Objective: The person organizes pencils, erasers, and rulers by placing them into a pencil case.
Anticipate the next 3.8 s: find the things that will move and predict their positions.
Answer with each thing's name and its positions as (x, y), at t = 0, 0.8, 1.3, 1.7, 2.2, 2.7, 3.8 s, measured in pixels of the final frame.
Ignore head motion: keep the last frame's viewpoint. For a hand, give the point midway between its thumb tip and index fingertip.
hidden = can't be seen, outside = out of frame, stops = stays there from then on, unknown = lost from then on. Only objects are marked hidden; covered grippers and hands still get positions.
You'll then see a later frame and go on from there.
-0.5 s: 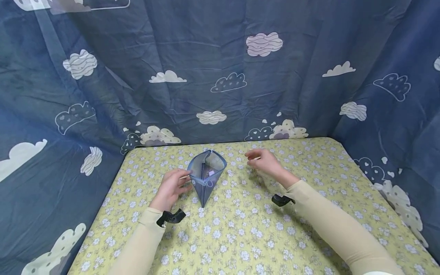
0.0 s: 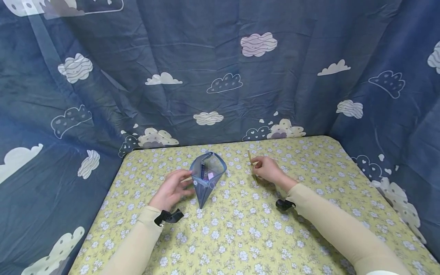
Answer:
yellow pencil: (251, 161) (251, 162) (252, 163) (251, 164) (255, 170) (252, 170) (239, 175)
left hand: (197, 172) (198, 172) (199, 173) (202, 174) (206, 173) (209, 173) (214, 172)
right hand: (257, 165) (254, 168) (255, 168) (256, 169) (259, 169) (257, 168) (247, 173)

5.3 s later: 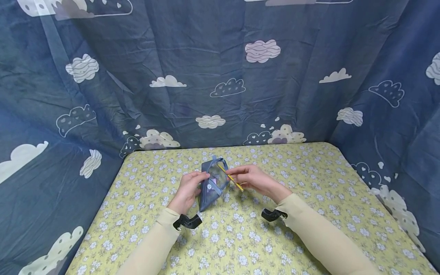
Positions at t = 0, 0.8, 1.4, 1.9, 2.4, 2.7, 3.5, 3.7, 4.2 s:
yellow pencil: (230, 177) (222, 177) (218, 179) (214, 178) hidden hidden hidden hidden hidden
left hand: (215, 176) (215, 176) (216, 175) (216, 175) (212, 173) (210, 173) (217, 175) (221, 177) (229, 183)
right hand: (237, 174) (228, 171) (222, 172) (220, 175) (222, 172) (224, 170) (238, 164) (243, 166) (252, 168)

